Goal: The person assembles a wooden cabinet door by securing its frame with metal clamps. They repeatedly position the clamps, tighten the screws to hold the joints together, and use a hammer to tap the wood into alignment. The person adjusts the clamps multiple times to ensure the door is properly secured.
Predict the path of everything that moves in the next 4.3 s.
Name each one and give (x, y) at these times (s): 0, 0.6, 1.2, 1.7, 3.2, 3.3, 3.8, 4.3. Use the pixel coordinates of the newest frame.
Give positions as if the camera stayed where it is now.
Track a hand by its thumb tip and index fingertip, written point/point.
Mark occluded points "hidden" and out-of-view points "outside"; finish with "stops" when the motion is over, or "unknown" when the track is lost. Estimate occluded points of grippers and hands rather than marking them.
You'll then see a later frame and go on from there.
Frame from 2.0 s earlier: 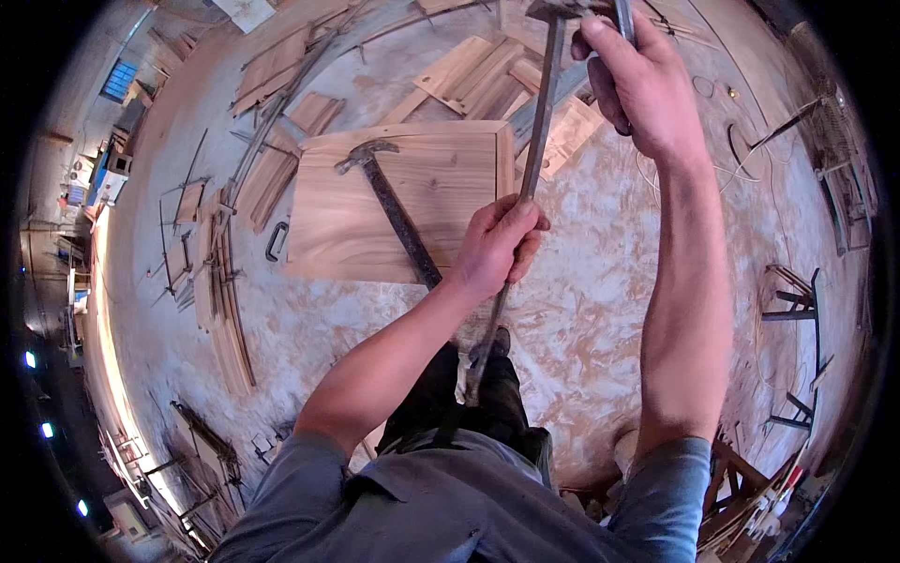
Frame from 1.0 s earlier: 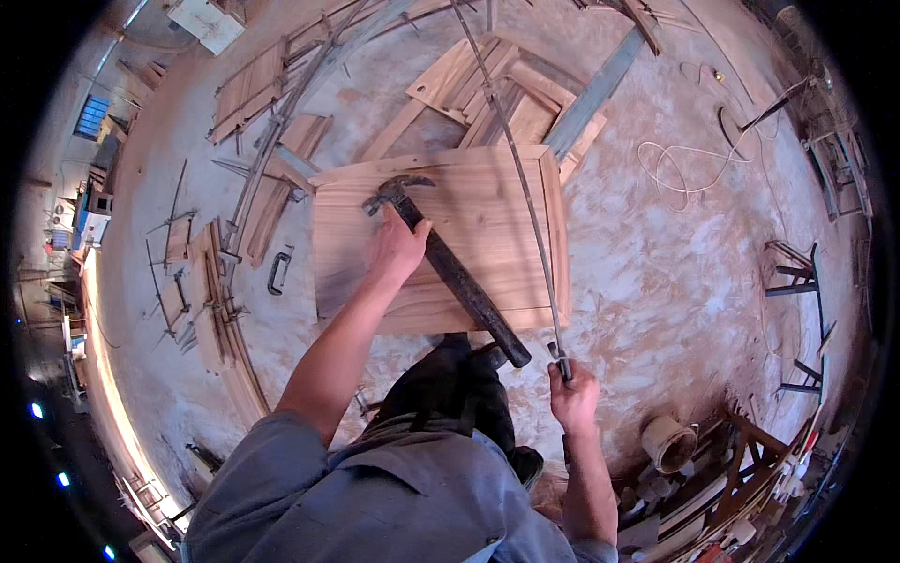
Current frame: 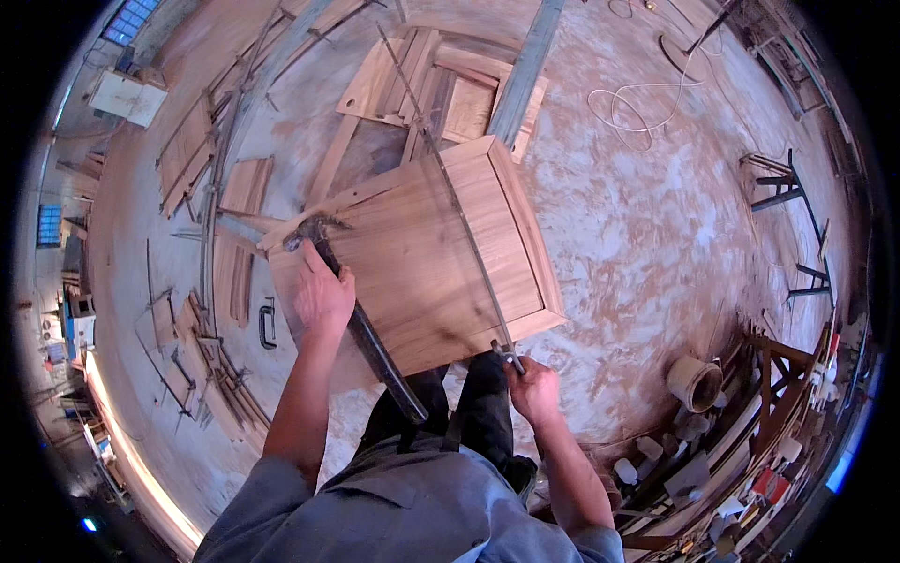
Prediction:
long metal bar clamp: (457, 204) (449, 210) (452, 220) (452, 223) (466, 243) (464, 236) (462, 222) (475, 235)
metal ring wrench: (519, 367) (504, 374) (499, 373) (499, 373) (524, 418) (520, 397) (517, 368) (574, 379)
left hand: (343, 265)/(309, 237) (428, 129)/(425, 122) (416, 111)/(415, 124) (420, 135)/(417, 123) (423, 130)/(426, 119) (423, 130)/(426, 119) (422, 134)/(423, 122) (408, 119)/(415, 99)
right hand: (507, 365)/(516, 371) (496, 373)/(506, 378) (494, 377)/(506, 378) (492, 377)/(503, 375) (521, 423)/(537, 394) (520, 404)/(536, 374) (511, 374)/(529, 349) (563, 362)/(544, 356)

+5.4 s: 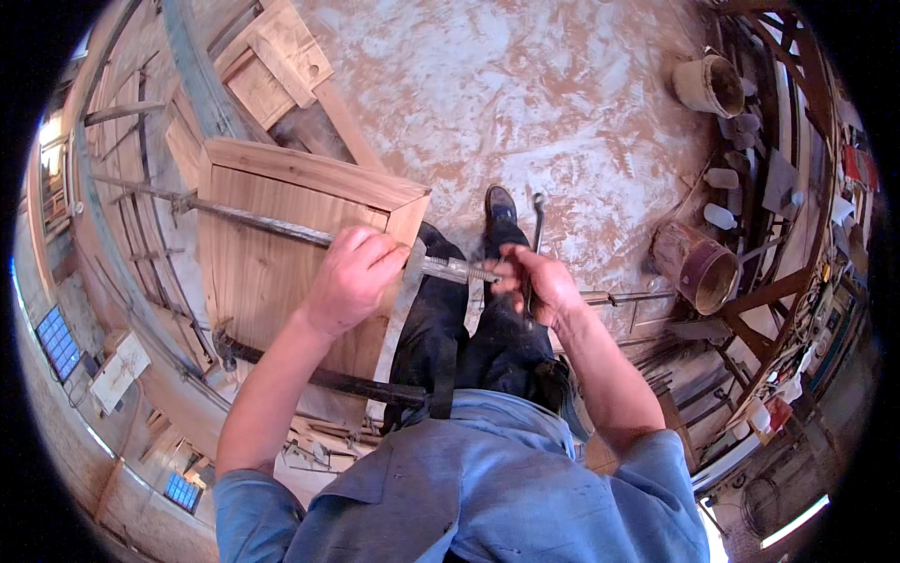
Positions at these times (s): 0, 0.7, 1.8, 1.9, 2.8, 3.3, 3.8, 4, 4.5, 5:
long metal bar clamp: (288, 228) (286, 230) (282, 227) (281, 227) (276, 217) (276, 217) (264, 213) (268, 220) (273, 224) (266, 214)
metal ring wrench: (536, 253) (561, 285) (500, 254) (484, 263) (482, 269) (479, 267) (480, 265) (468, 264) (474, 267) (482, 264)
left hand: (395, 270)/(403, 253) (394, 269)/(403, 251) (394, 265)/(405, 251) (394, 264)/(406, 249) (239, 241)/(228, 227) (211, 222)/(210, 215) (194, 199)/(194, 190) (192, 211)/(188, 195) (178, 205)/(181, 185) (190, 191)/(195, 191)
right hand: (523, 239)/(506, 245) (555, 276)/(545, 301) (482, 272)/(490, 250) (472, 286)/(483, 255) (468, 290)/(479, 264) (464, 284)/(465, 253) (469, 283)/(470, 253) (460, 282)/(461, 250) (460, 283)/(462, 256) (468, 283)/(467, 253)

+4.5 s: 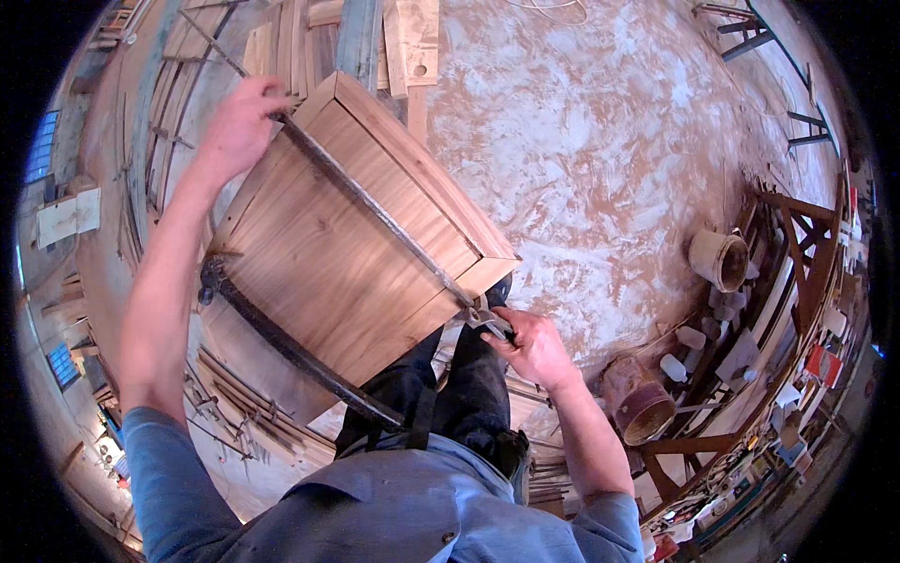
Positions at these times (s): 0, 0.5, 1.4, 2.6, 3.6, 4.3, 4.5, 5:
long metal bar clamp: (359, 194) (351, 179) (349, 177) (362, 194) (345, 159) (345, 150) stops
metal ring wrench: (502, 329) (508, 330) (500, 338) (495, 336) (518, 159) (309, 60) (327, 61) (343, 126)
left hand: (269, 105)/(286, 89) (288, 102)/(286, 104) (276, 127)/(282, 94) (284, 97)/(276, 111) (417, 226)/(390, 187) stops
right hand: (486, 337)/(494, 316) (489, 340)/(499, 315) (483, 346)/(492, 322) (480, 344)/(491, 322) (521, 180)/(527, 165) (308, 50)/(315, 51) (334, 53)/(340, 51) (345, 133)/(355, 144)

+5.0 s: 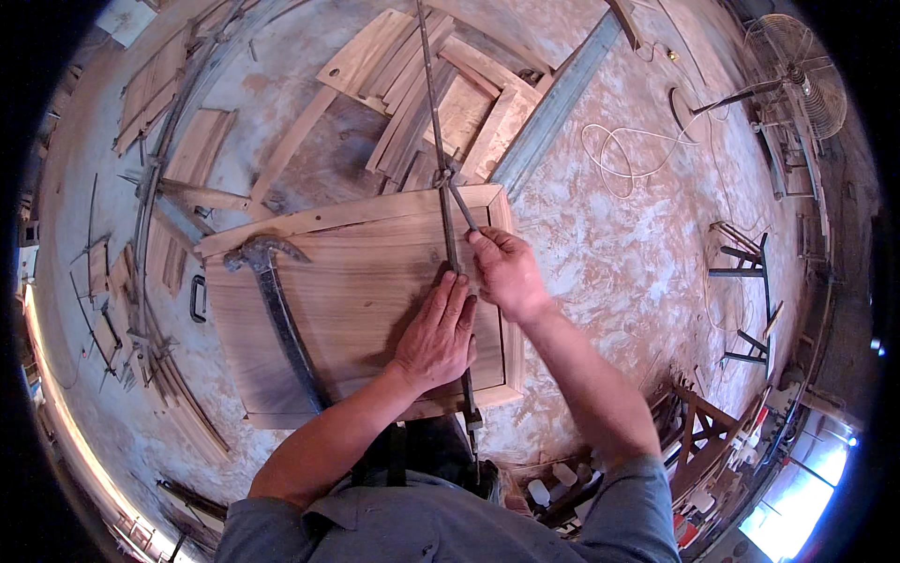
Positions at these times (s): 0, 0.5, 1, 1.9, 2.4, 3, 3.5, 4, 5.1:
long metal bar clamp: (450, 236) (450, 226) (448, 249) (452, 305) (451, 306) (447, 305) (446, 264) (451, 256) (451, 249)
metal ring wrench: (472, 225) (451, 233) (470, 209) (458, 464) (481, 449) (468, 443) (490, 463) (471, 453) (482, 447)
left hand: (474, 338)/(469, 298) (479, 341)/(484, 301) (467, 332)/(466, 296) (450, 315)/(457, 279) (450, 313)/(457, 277) (448, 314)/(457, 279) (453, 320)/(461, 283) (464, 325)/(466, 287) (473, 321)/(469, 283)
right hand: (475, 237)/(468, 244) (452, 234)/(449, 253) (470, 218)/(473, 222) (454, 463)/(469, 447) (469, 447)/(462, 441) (480, 431)/(463, 436) (486, 449)/(469, 454) (460, 450)/(477, 437) (469, 444)/(484, 439)

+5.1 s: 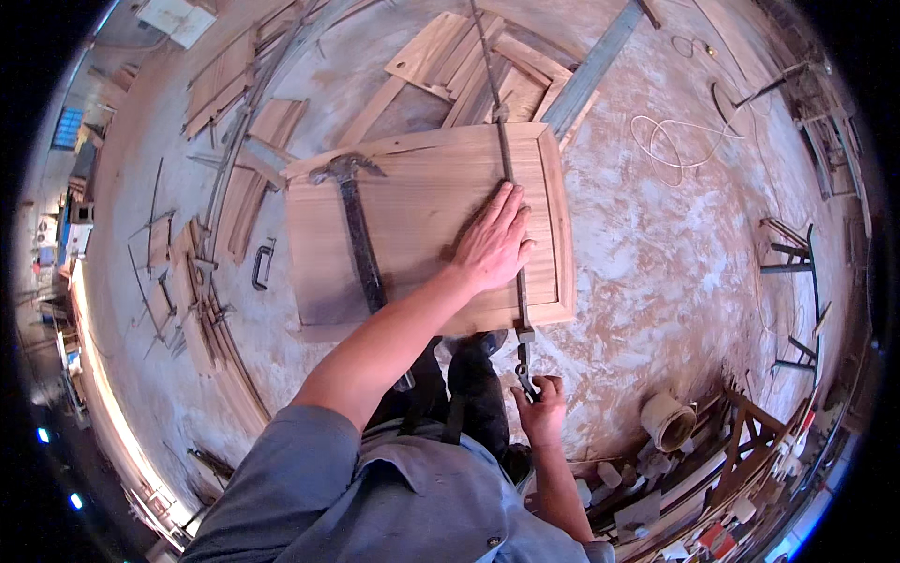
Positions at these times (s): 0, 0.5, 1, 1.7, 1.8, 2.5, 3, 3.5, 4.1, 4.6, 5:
long metal bar clamp: (509, 180) (504, 135) stops
long metal bar clamp: hidden hidden (258, 99) (263, 75) (260, 79) (190, 148) (109, 300) (122, 400) (201, 430) (230, 414) (264, 390)
metal ring wrench: (532, 393) (565, 394) (470, 369) (418, 331) (420, 330) (437, 316) (454, 357) (286, 413) (248, 419) (286, 446) (313, 445)
left hand: (528, 244)/(524, 208) (299, 259)/(284, 242) (230, 198)/(221, 193) (246, 168)/(240, 168) (242, 167)/(237, 169) (204, 199)/(205, 204) (97, 287)/(120, 273) (155, 388)/(166, 378) (242, 427)/(252, 425) (279, 419)/(274, 417) (301, 412)/(292, 403)
right hand: (518, 389)/(534, 385) (550, 389)/(548, 399) (454, 369)/(467, 386) (404, 329)/(419, 318) (406, 331)/(422, 318) (425, 322)/(433, 323) (437, 350)/(435, 350) (278, 418)/(279, 410) (246, 431)/(253, 410) (283, 461)/(302, 447) (306, 463)/(318, 432)

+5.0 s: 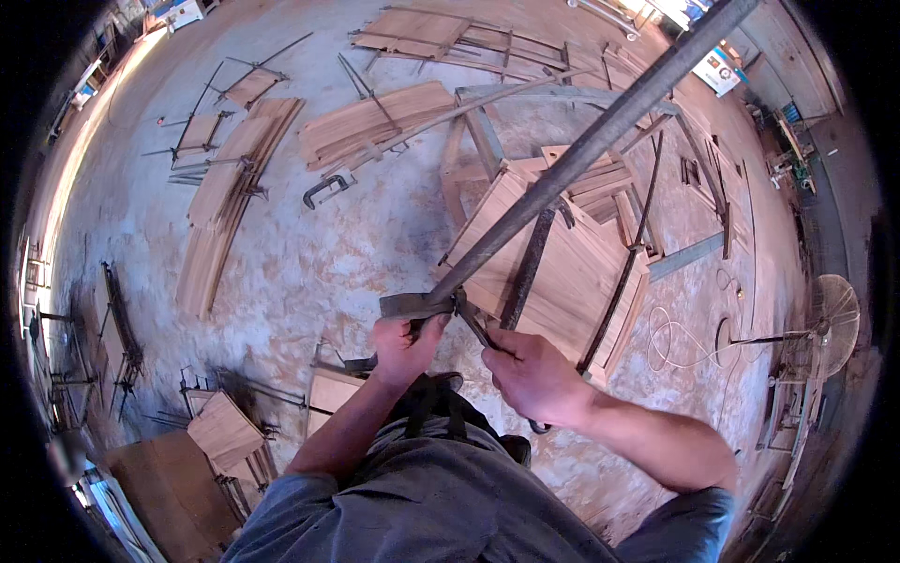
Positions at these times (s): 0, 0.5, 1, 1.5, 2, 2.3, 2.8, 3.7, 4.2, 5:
long metal bar clamp: (457, 276) (445, 236) (447, 260) (537, 319) (569, 299) (570, 290) (601, 333) (569, 339) (524, 310) (532, 313)
claw hammer with dark handle: (529, 265) (529, 265) (529, 265) (529, 265) (510, 254) (524, 245) (515, 238) stops
metal ring wrench: (489, 343) (476, 303) (437, 368) (526, 403) (562, 436) (571, 425) (557, 377) (538, 354) (537, 353) (525, 341)
left hand: (439, 318)/(439, 306) (450, 264)/(450, 282) (370, 241)/(407, 270) (526, 335)/(537, 306) (504, 279)/(496, 252) (477, 257)/(489, 237) (523, 294)/(558, 277) (407, 276)/(425, 259) (414, 277)/(423, 261) (390, 259)/(403, 241)
right hand: (487, 352)/(483, 338) (469, 314)/(472, 304) (427, 368)/(440, 352) (535, 397)/(547, 380) (561, 419)/(573, 413) (571, 412)/(581, 409) (576, 383)/(582, 375) (551, 361)/(557, 356) (554, 357)/(554, 346) (547, 347)/(546, 341)

